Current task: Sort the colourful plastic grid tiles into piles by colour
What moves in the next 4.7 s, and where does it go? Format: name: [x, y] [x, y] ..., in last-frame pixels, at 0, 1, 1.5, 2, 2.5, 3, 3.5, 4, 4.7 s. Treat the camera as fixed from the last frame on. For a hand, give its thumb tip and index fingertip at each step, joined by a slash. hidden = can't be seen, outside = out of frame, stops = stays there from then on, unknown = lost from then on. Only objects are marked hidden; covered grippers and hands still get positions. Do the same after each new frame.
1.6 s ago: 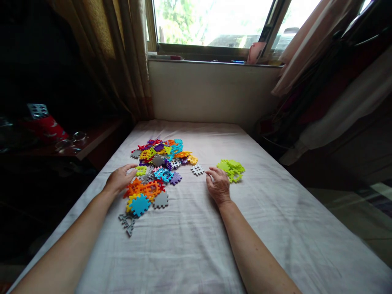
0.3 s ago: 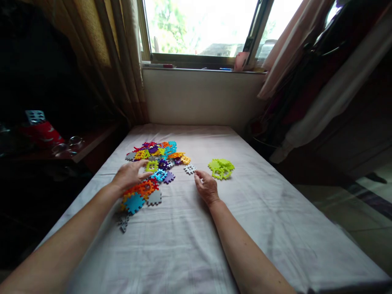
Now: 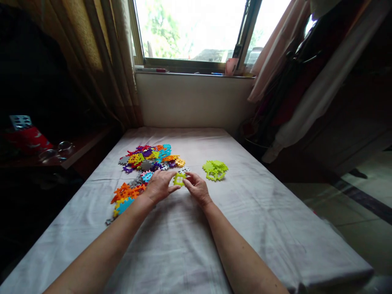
lime green triangular tile: hidden hidden [136, 163] [131, 164] [134, 175] [138, 174] [176, 180] [190, 181] hidden
left hand: [180, 187]/[178, 176] [140, 165]/[140, 162] [136, 170]/[136, 166] [129, 168]/[127, 169] [135, 179]/[133, 178] [134, 178]/[133, 174] [171, 179]/[169, 181] [182, 177]/[182, 177] [142, 166]/[143, 168]
right hand: [182, 180]/[183, 174] [211, 174]/[210, 170] [210, 174]/[208, 171] [209, 175]/[207, 171] [209, 175]/[207, 172] [209, 175]/[206, 172] [185, 182]/[184, 175] [195, 175]/[193, 176] [213, 174]/[213, 170]

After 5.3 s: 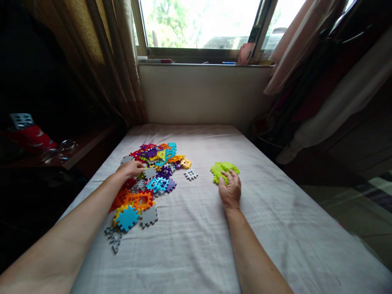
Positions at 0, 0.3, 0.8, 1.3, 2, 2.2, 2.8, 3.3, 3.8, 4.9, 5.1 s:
lime green solid square tile: [141, 176] [140, 177] [135, 169] [194, 185] [234, 180] stops
lime green triangular tile: hidden hidden [161, 154] [161, 154] [161, 154] [162, 153] [194, 162] [217, 168] hidden hidden hidden
lime green solid square tile: hidden hidden hidden hidden hidden hidden hidden hidden hidden [144, 152] [158, 150]
left hand: [145, 170]/[143, 169] [146, 175]/[144, 172] [141, 165]/[134, 166] [195, 182]/[191, 180] [159, 157]/[158, 153] [165, 157]/[160, 152] [191, 160]/[190, 160] [211, 162]/[209, 158] [158, 157]/[156, 154] [141, 151]/[139, 150] [155, 147]/[153, 148]
right hand: [222, 176]/[221, 172] [223, 176]/[221, 172] [222, 177]/[219, 173] [200, 180]/[198, 177] [239, 175]/[239, 171] [240, 175]/[240, 171] [248, 175]/[246, 171] [247, 174]/[246, 170] [245, 174]/[243, 170] stops

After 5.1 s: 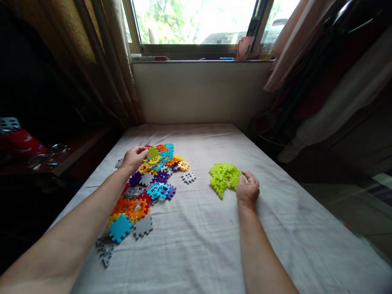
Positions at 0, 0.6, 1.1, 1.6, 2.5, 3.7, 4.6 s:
lime green solid square tile: [153, 153] [216, 170] [223, 181] [223, 181] [223, 181] hidden hidden
lime green triangular tile: hidden [143, 156] [143, 156] [147, 154] [143, 141] hidden hidden
left hand: [150, 150]/[149, 151] [213, 167]/[211, 166] [215, 169]/[215, 168] [145, 155]/[146, 153] [140, 146]/[138, 146] [154, 155]/[155, 154] [146, 159]/[144, 157]

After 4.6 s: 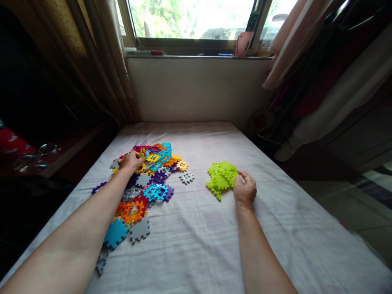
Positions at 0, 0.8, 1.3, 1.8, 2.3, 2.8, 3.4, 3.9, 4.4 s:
pile of lime green tiles: [222, 178] [222, 178] [222, 178] [222, 178] [222, 178] [227, 176] [225, 172] [223, 150] [226, 141]
small lime green tile: [141, 154] [176, 175] hidden hidden hidden hidden hidden hidden hidden
lime green open tile: hidden [142, 169] [142, 169] [144, 167] [168, 159] hidden hidden hidden hidden
left hand: [142, 159]/[140, 157] [176, 176]/[175, 173] [199, 168]/[200, 165] [147, 170]/[143, 166] [164, 162]/[168, 158] [223, 187]/[230, 179] [187, 191]/[193, 181] stops
right hand: [239, 177]/[236, 172] [238, 177]/[236, 172] [239, 176]/[235, 171] [247, 174]/[240, 170] [251, 174]/[241, 171] [251, 173]/[239, 169] [207, 183]/[216, 168] [212, 153]/[221, 145] [215, 141]/[225, 136]

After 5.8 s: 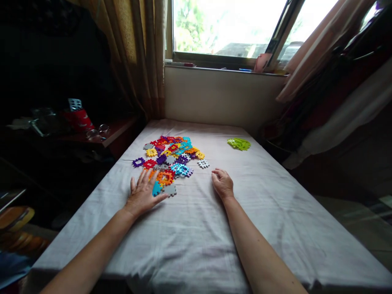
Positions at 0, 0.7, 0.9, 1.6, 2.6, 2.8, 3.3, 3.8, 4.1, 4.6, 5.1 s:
pile of mixed-colour tiles: [167, 161] [171, 157] [171, 157] [173, 157] [172, 167] [172, 166] [173, 161] [179, 161] stops
blue solid square tile: [156, 189] [175, 179] [174, 180] [174, 180] [174, 180] [174, 180] [174, 180] [174, 180] [177, 180] [178, 169] [178, 168]
left hand: [166, 193]/[159, 173] [174, 167]/[170, 159] [165, 166]/[163, 160] [143, 162]/[141, 158] [167, 142]/[163, 140] [171, 141]/[168, 138] [152, 149]/[150, 149] [174, 174]/[170, 159] [179, 188]/[181, 172] [153, 163]/[154, 160] [154, 165]/[154, 163]
right hand: [213, 174]/[210, 173] [212, 176]/[208, 175] [212, 176]/[208, 175] [211, 176]/[208, 174] [180, 139]/[185, 137] [178, 141]/[180, 141] [187, 152]/[184, 153] [204, 167]/[202, 162] [208, 172]/[204, 168] [202, 173]/[199, 169] [178, 176]/[178, 167]

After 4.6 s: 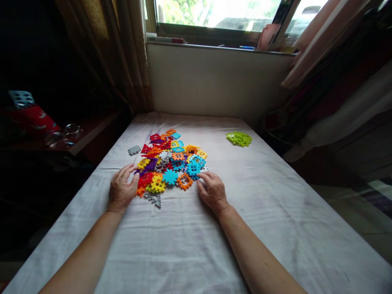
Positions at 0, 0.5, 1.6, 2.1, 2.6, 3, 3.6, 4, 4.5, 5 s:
blue solid square tile: [170, 176] [170, 176] hidden [227, 165] [227, 165] [227, 165] hidden hidden hidden hidden
blue square window tile: [194, 169] [194, 169] [194, 169] [188, 173] [184, 170] [230, 164] [232, 164] [234, 165] [234, 165] hidden
blue open square tile: hidden hidden [197, 162] [197, 162] [197, 162] [197, 162] [197, 162] [195, 163] [194, 162] [230, 160]
right hand: [199, 181]/[195, 176] [171, 185]/[170, 174] [217, 168]/[216, 163] [192, 180]/[189, 171] [189, 176]/[187, 168] [228, 168]/[231, 163] [232, 168]/[233, 163] [198, 170]/[196, 157] [196, 164]/[194, 162] [233, 158]/[233, 157]

